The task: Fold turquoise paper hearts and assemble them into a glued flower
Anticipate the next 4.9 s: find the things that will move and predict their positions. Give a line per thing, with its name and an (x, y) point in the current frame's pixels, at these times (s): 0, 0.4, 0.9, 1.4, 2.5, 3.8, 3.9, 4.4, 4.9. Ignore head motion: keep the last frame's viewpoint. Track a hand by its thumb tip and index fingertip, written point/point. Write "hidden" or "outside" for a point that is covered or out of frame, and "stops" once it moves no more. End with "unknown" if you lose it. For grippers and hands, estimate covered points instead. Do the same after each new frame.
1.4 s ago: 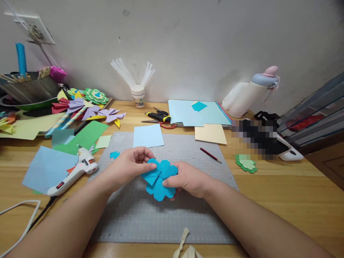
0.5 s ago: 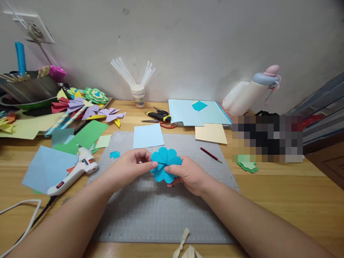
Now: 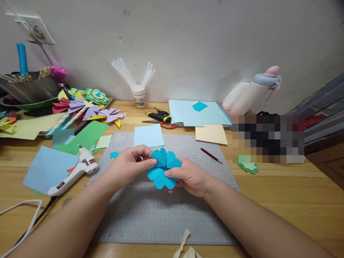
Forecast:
turquoise paper heart flower: (164, 169) (166, 166) (165, 165) (167, 164) (164, 167) (164, 170) (164, 170) (167, 163) (168, 158)
left hand: (159, 161)/(153, 162) (160, 161)/(154, 164) (159, 159)/(154, 162) (163, 162)/(157, 163) (161, 157)/(159, 154) (162, 157)/(155, 163) (162, 157)/(154, 163) (161, 156)/(158, 152) (166, 159)/(166, 160)
right hand: (164, 174)/(159, 172) (165, 172)/(161, 169) (163, 171)/(159, 170) (165, 169)/(162, 169) (165, 174)/(162, 172) (166, 178)/(160, 178) (166, 177)/(160, 178) (165, 170)/(164, 168) (165, 162)/(167, 164)

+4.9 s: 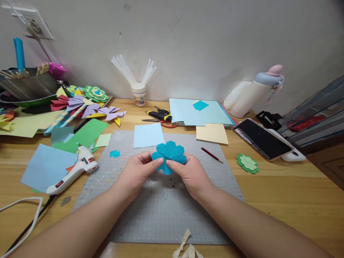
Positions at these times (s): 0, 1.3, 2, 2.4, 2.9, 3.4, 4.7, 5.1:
turquoise paper heart flower: (168, 157) (164, 158) (164, 170) (162, 164) (162, 174) (163, 178) (161, 162) (164, 164)
left hand: (166, 158)/(166, 160) (165, 158)/(166, 162) (168, 173)/(164, 174) (166, 164)/(163, 167) (159, 182)/(159, 170) (160, 185)/(163, 174) (166, 163)/(164, 164) (168, 164)/(165, 168)
right hand: (166, 161)/(167, 163) (171, 156)/(172, 161) (169, 161)/(170, 156) (169, 157)/(171, 158) (199, 159)/(184, 156) (195, 176)/(172, 162) (173, 153)/(173, 165) (172, 154)/(178, 163)

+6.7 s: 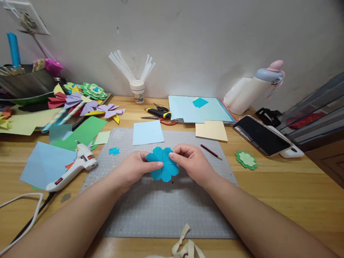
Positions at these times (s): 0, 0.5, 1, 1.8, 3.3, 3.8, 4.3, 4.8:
turquoise paper heart flower: (162, 164) (161, 161) (160, 157) (162, 158) (164, 162) stops
left hand: (165, 163)/(166, 169) (164, 160)/(163, 163) (163, 157)/(162, 161) (164, 157)/(164, 162) (164, 155)/(162, 153) (164, 154)/(157, 160) (165, 157)/(163, 155) (166, 159)/(166, 160)
right hand: (169, 155)/(175, 161) (170, 151)/(174, 158) (169, 153)/(176, 161) (163, 158)/(164, 164) (163, 160)/(165, 166) (161, 163)/(164, 169) (161, 166)/(165, 170) (161, 161)/(166, 167)

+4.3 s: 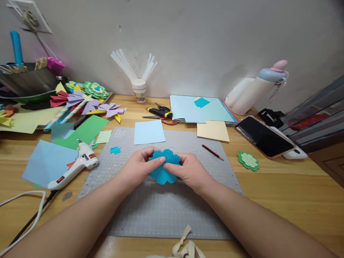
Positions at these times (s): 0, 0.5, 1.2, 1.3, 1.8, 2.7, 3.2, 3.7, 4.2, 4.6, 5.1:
turquoise paper heart flower: (164, 166) (165, 163) (163, 159) (161, 158) (162, 160) (162, 162) (158, 156) (158, 156) (157, 152) (153, 148) (149, 155)
left hand: (167, 156)/(164, 155) (168, 159)/(168, 160) (166, 157)/(167, 156) (166, 157)/(166, 156) (167, 158)/(167, 158) (168, 161)/(164, 164) (164, 154)/(163, 157) (163, 152)/(163, 156) (161, 149)/(162, 154) (156, 144)/(159, 147) (148, 150)/(149, 154)
right hand: (162, 166)/(166, 170) (163, 161)/(168, 167) (168, 153)/(167, 158) (168, 154)/(167, 160) (167, 157)/(174, 158) (172, 151)/(175, 159) (171, 152)/(172, 157) (169, 155)/(170, 159) (163, 160)/(166, 165) (163, 160)/(165, 160) (168, 173)/(169, 181)

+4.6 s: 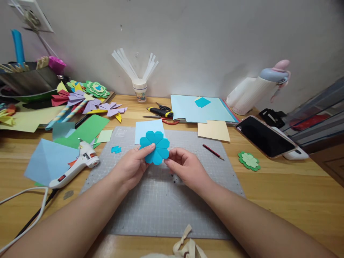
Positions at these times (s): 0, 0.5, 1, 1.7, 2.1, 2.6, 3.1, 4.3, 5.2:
turquoise paper heart flower: (154, 147) (150, 154) (159, 149) (161, 152) (155, 147) (169, 179) (167, 157) (166, 157) (172, 153)
left hand: (157, 143)/(160, 146) (149, 149)/(150, 153) (161, 147)/(162, 149) (165, 152)/(167, 162) (156, 150)/(157, 152) (164, 181)/(170, 174) (152, 156)/(161, 137) (168, 156)/(168, 158) (142, 137)/(139, 132)
right hand: (163, 160)/(165, 159) (169, 172)/(169, 180) (165, 163)/(164, 166) (165, 158)/(167, 169) (173, 151)/(165, 162) (170, 162)/(170, 174) (172, 151)/(169, 159) (168, 154)/(170, 164) (172, 150)/(168, 153)

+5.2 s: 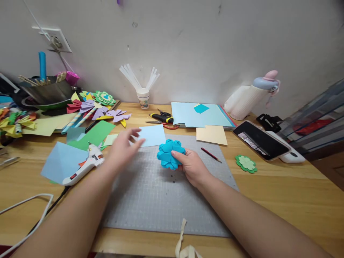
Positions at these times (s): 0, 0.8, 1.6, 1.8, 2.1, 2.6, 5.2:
small turquoise paper square: (120, 152) (120, 152) (147, 181) stops
white hot glue gun: (88, 164) (88, 164) (88, 164) (88, 164) (87, 167) (60, 201) (121, 203)
left hand: (145, 140)/(142, 136) (117, 142)/(117, 136) (144, 181)/(140, 178) unknown

